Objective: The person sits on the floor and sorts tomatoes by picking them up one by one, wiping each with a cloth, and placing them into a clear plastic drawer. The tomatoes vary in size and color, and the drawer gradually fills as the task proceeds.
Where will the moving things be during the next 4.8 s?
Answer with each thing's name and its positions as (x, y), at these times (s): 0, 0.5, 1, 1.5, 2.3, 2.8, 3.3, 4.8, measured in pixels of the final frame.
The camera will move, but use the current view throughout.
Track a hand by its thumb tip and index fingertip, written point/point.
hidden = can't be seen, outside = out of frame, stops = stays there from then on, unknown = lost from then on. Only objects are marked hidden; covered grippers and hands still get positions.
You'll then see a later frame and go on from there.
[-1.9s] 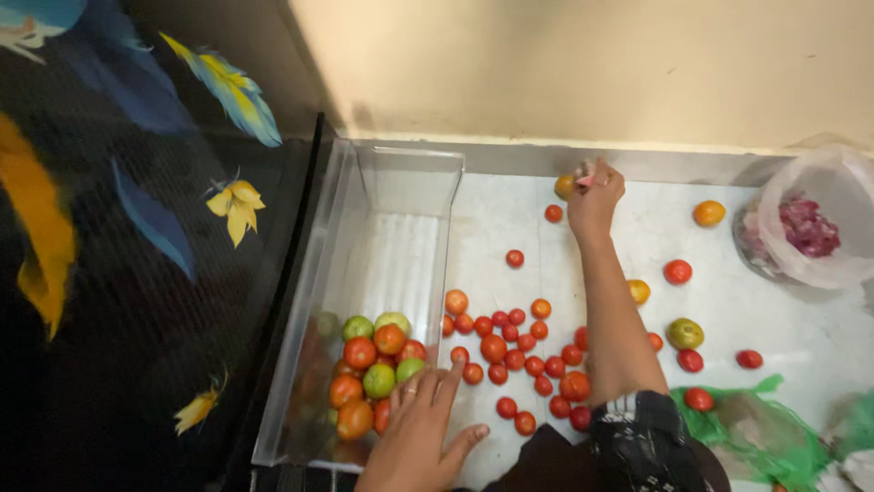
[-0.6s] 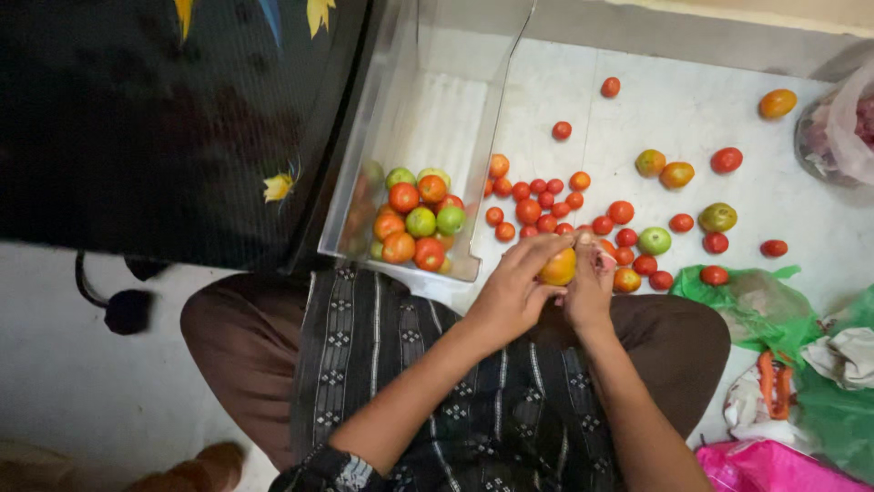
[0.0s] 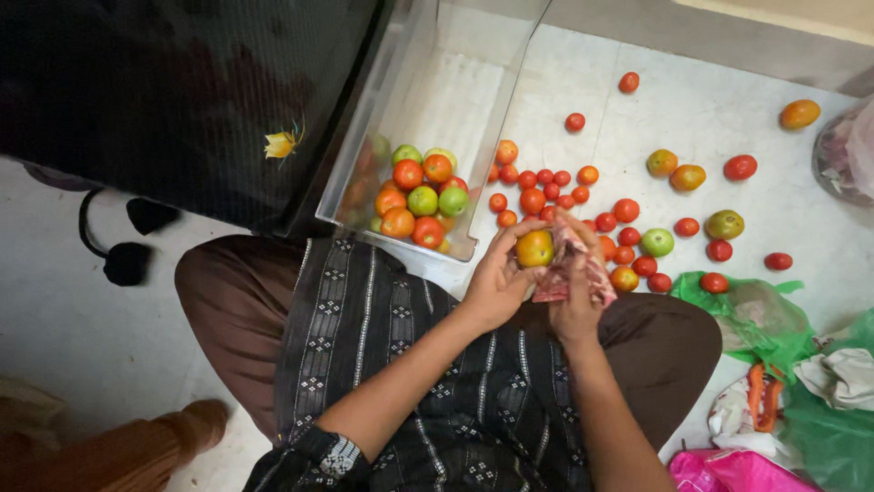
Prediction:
red and white patterned cloth: (574, 269) (581, 267) (560, 287) (580, 251) (583, 247) (673, 230) (747, 196) (595, 234)
yellow-orange tomato: (535, 247) (544, 254) (536, 263) (564, 268) (564, 256) (456, 186) (454, 230) (435, 226)
yellow-green tomato with orange blush: (662, 163) (662, 163) (662, 163) (662, 163) (662, 163) (662, 163) (662, 163) (556, 241)
left hand: (543, 275)/(541, 225) (550, 278)/(551, 232) (548, 278)/(546, 241) (551, 267)/(566, 238) (562, 285)/(590, 257) (458, 204)/(464, 171) (451, 212)/(459, 189) (564, 250)/(559, 217)
right hand: (592, 257)/(576, 222) (599, 262)/(574, 226) (576, 285)/(552, 238) (619, 238)/(564, 206) (605, 237)/(566, 232) (729, 224)/(688, 209) (754, 190)/(771, 182) (581, 220)/(563, 233)

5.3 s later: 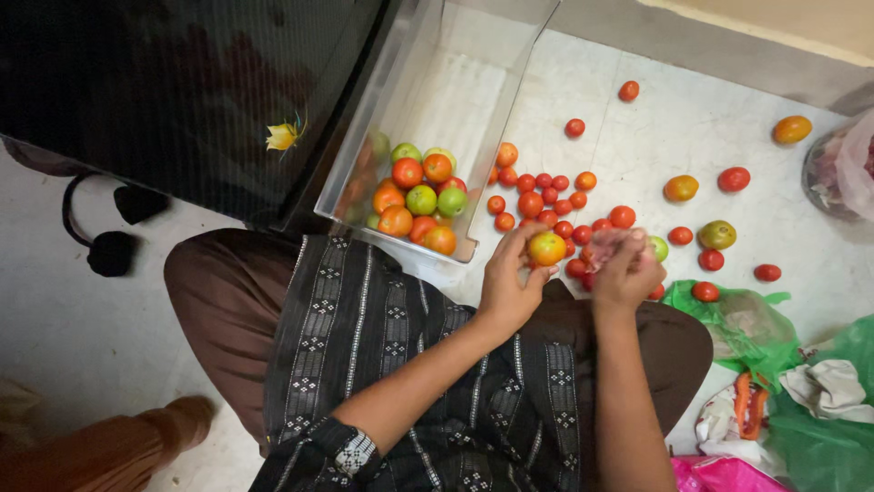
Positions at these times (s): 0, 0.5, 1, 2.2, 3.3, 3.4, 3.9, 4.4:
red and white patterned cloth: (610, 250) (547, 254) (579, 237) (597, 247) (578, 241) (552, 248) (583, 243) (653, 238)
yellow-green tomato with orange blush: (546, 247) (551, 251) (555, 255) (571, 265) (535, 240) (523, 237) (542, 249) (437, 190)
left hand: (551, 268)/(544, 225) (539, 259)/(535, 230) (547, 273)/(554, 234) (564, 282)/(575, 248) (538, 259)/(530, 220) (530, 253)/(525, 218) (539, 266)/(536, 223) (436, 206)/(443, 175)
right hand: (633, 229)/(607, 245) (542, 253)/(533, 221) (610, 226)/(570, 205) (620, 230)/(583, 240) (599, 236)/(579, 221) (544, 249)/(541, 235) (570, 231)/(565, 227) (676, 216)/(656, 212)

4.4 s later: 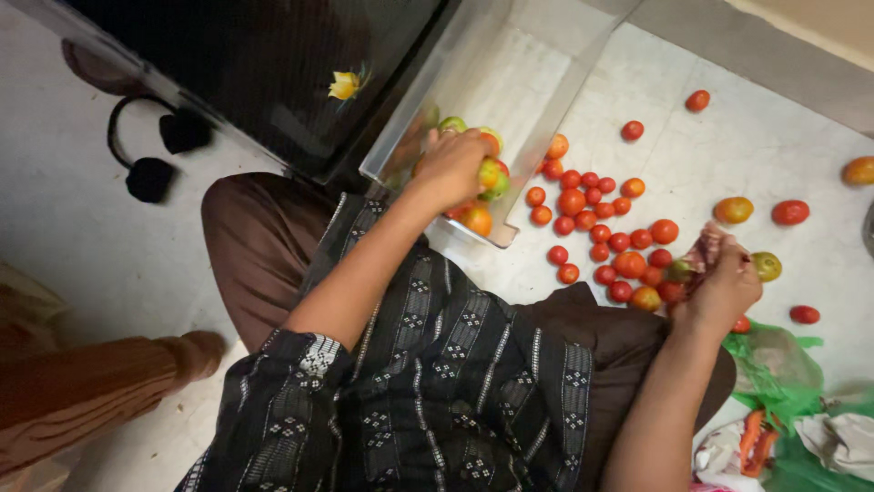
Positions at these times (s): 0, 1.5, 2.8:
red and white patterned cloth: (706, 256) (788, 198) (707, 262)
yellow-green tomato with orange blush: (488, 174) hidden (513, 204)
oval orange tomato: (732, 210) (772, 202) (629, 259)
left hand: (484, 189)/(497, 159) (566, 232)/(594, 202) (619, 270)/(629, 243)
right hand: (736, 236)/(714, 229) (787, 190)/(788, 189) (755, 285)/(712, 251)

